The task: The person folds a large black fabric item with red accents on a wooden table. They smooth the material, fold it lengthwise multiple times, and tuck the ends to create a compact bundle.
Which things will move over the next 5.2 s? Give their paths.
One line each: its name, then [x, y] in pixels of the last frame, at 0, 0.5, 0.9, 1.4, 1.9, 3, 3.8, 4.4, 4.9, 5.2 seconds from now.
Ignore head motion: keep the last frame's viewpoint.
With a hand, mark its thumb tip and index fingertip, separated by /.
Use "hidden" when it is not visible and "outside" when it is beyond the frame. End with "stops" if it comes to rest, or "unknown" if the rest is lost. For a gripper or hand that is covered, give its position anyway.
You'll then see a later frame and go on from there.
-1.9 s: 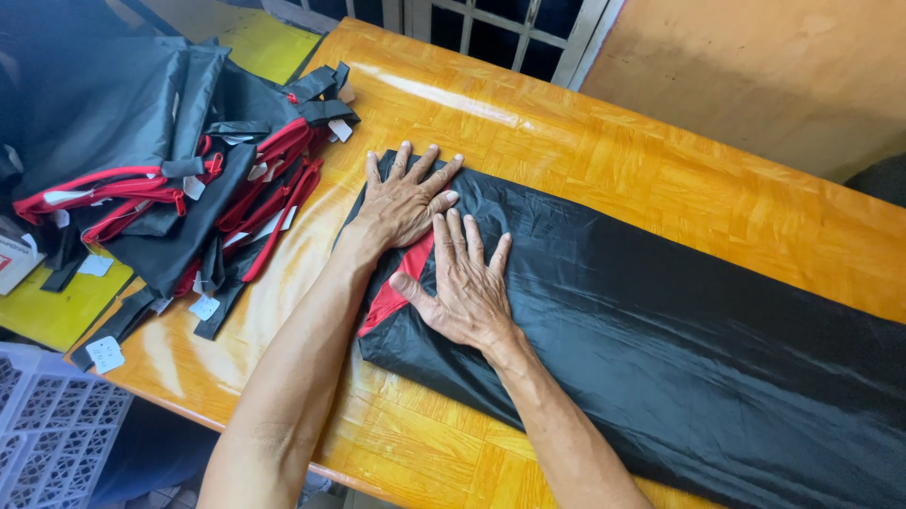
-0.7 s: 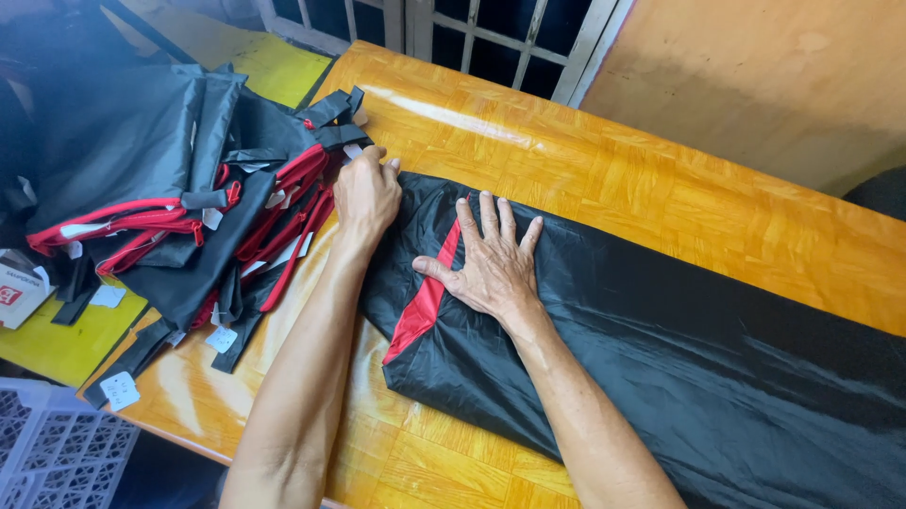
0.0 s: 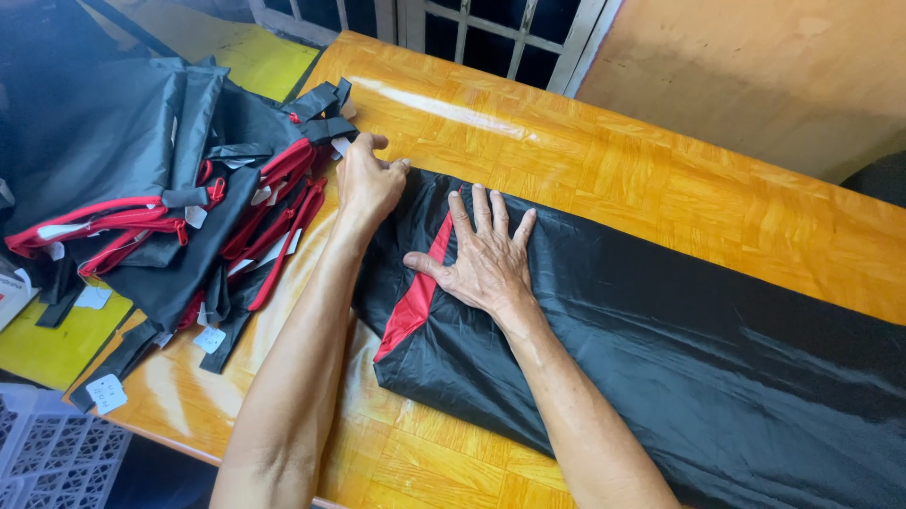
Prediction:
large black fabric garment with red accent: [662, 346] [662, 354] [662, 350] [660, 354] [649, 349] [648, 348] [656, 371] [663, 370] [646, 358] [650, 361]
left hand: [406, 160]/[383, 142] [396, 164]/[398, 156] [463, 199]/[455, 177] [455, 189]/[405, 156] [450, 268]/[411, 221] [474, 337]/[430, 277] [472, 340]/[428, 280] [582, 350]/[559, 288] [574, 350]/[551, 281] [572, 348]/[550, 280]
right hand: [405, 255]/[452, 196] [406, 257]/[451, 197] [411, 263]/[451, 201] [405, 260]/[451, 197] [439, 275]/[452, 197] [424, 234]/[450, 197] [567, 345]/[584, 293] [580, 355]/[602, 296] [784, 406]/[811, 361] [863, 432]/[894, 397]

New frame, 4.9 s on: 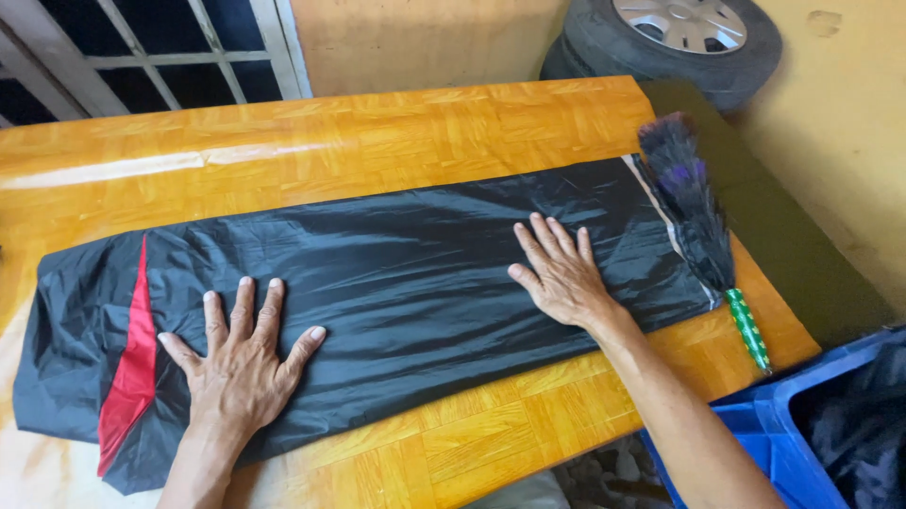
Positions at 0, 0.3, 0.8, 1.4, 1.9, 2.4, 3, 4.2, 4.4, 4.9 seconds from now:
large black fabric garment with red accent: [396, 297] [404, 297] [384, 303] [392, 305] [392, 302] [383, 293] [344, 278] [370, 312] [352, 320] [369, 337]
left hand: [320, 331]/[278, 282] [320, 330]/[279, 281] [291, 337]/[253, 289] [397, 370]/[385, 318] [394, 371]/[382, 320] [391, 364]/[376, 314] [306, 389]/[305, 299] [314, 396]/[265, 392] [267, 400]/[268, 401] [188, 468]/[198, 448]
right hand: [513, 270]/[518, 226] [568, 256]/[579, 220] [548, 262]/[561, 224] [476, 241]/[478, 190] [394, 232]/[389, 191] [406, 215]/[423, 196] [395, 290]/[398, 293] [596, 334]/[581, 304] [609, 339]/[588, 306] [356, 449]/[340, 429]

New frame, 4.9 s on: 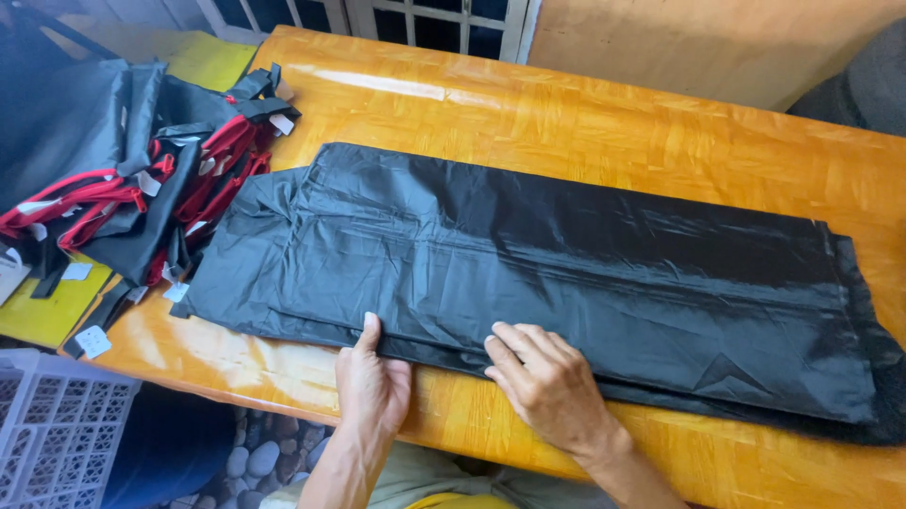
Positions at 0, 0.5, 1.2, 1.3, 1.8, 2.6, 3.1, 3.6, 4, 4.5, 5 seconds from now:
large black fabric garment with red accent: [538, 283] [518, 280] [531, 285] [529, 283] [525, 283] [528, 280] stops
left hand: [369, 313]/[375, 304] [384, 310]/[384, 309] [393, 314]/[387, 304] [380, 325]/[371, 330] [466, 259]/[452, 211] [433, 294]/[444, 275] [452, 293]/[460, 269] [448, 288]/[462, 270] [436, 280]/[455, 277] [428, 299]/[449, 291] [436, 322]/[450, 308]
right hand: [491, 367]/[489, 343] [502, 350]/[484, 349] [458, 260]/[463, 212] [457, 261]/[462, 213] [454, 261]/[461, 216] [432, 387]/[429, 348] [477, 303]/[486, 280] [489, 295]/[495, 276] [524, 287]/[526, 272] [505, 293]/[504, 274] [512, 318]/[509, 293]

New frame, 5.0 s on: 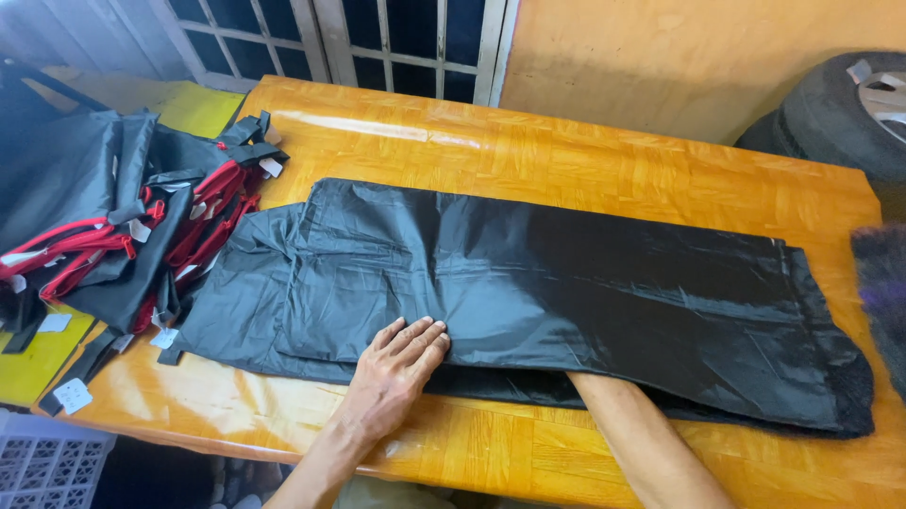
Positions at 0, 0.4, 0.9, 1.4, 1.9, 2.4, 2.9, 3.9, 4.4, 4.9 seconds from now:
left hand: [432, 357]/[445, 342] [434, 352]/[442, 344] [475, 370]/[477, 328] [453, 250]/[417, 209] [429, 234]/[369, 189] [468, 276]/[444, 219] [481, 292]/[453, 232] [506, 295]/[462, 230] [554, 363]/[546, 292] [460, 285]/[425, 242]
right hand: [505, 348]/[500, 324] [510, 464]/[496, 430] [470, 278]/[481, 232] [470, 277]/[481, 235] [467, 275]/[482, 234] [466, 280]/[481, 234] [622, 269]/[645, 236] [702, 297]/[728, 274] [667, 296]/[697, 260] [520, 309]/[533, 261]

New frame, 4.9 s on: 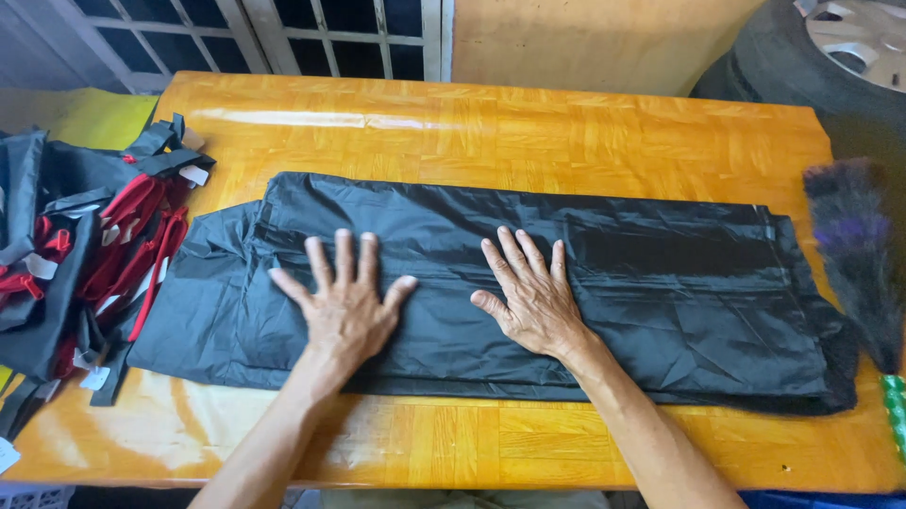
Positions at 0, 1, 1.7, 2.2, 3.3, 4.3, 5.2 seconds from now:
large black fabric garment with red accent: [488, 294] [483, 293] [483, 293] [479, 286] [484, 330] [477, 328] [458, 321]
left hand: [409, 280]/[369, 238] [532, 355]/[513, 292] [546, 414]/[523, 302] [544, 412]/[520, 301] [496, 409]/[462, 327] [451, 380]/[461, 361] [435, 348]/[461, 318]
right hand: [474, 296]/[484, 244] [498, 274]/[493, 238] [492, 221]/[496, 188] [507, 226]/[512, 193] [524, 352]/[478, 320] [532, 342]/[481, 319] [516, 368]/[502, 338]

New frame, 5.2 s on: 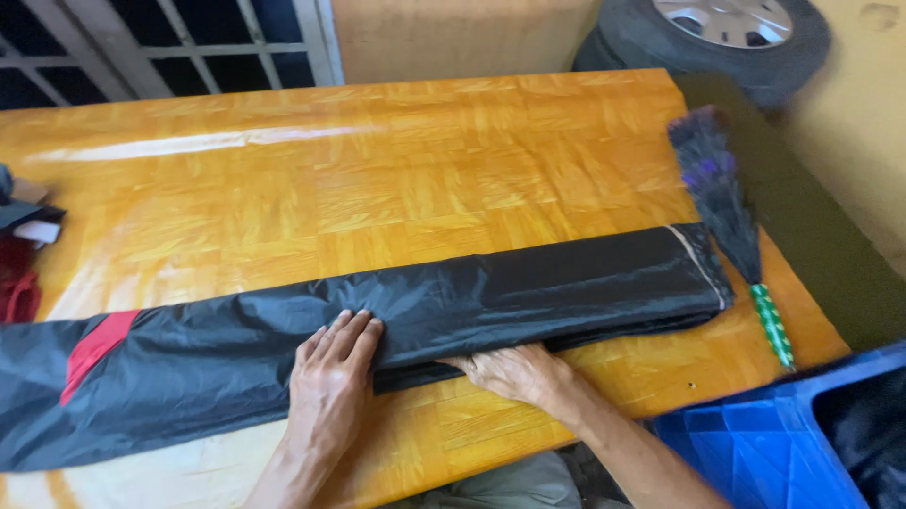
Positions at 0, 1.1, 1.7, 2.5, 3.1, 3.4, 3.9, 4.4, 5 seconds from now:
large black fabric garment with red accent: [375, 328] [386, 330] [418, 320] [389, 329] [383, 330] [398, 328] [393, 330] [393, 329] [403, 331]
left hand: [358, 361]/[378, 324] [431, 350]/[415, 307] [460, 352]/[445, 278] [454, 345]/[414, 271] [402, 323]/[393, 272] [354, 328]/[320, 281] [317, 324]/[294, 285] [300, 336]/[241, 294] [248, 345]/[209, 301]
right hand: [443, 361]/[423, 335] [431, 319]/[440, 261] [551, 287]/[562, 238] [592, 270]/[628, 226] [395, 322]/[405, 268] [391, 323]/[401, 267] [320, 340]/[312, 291] [318, 345]/[313, 292] [314, 358]/[312, 292]

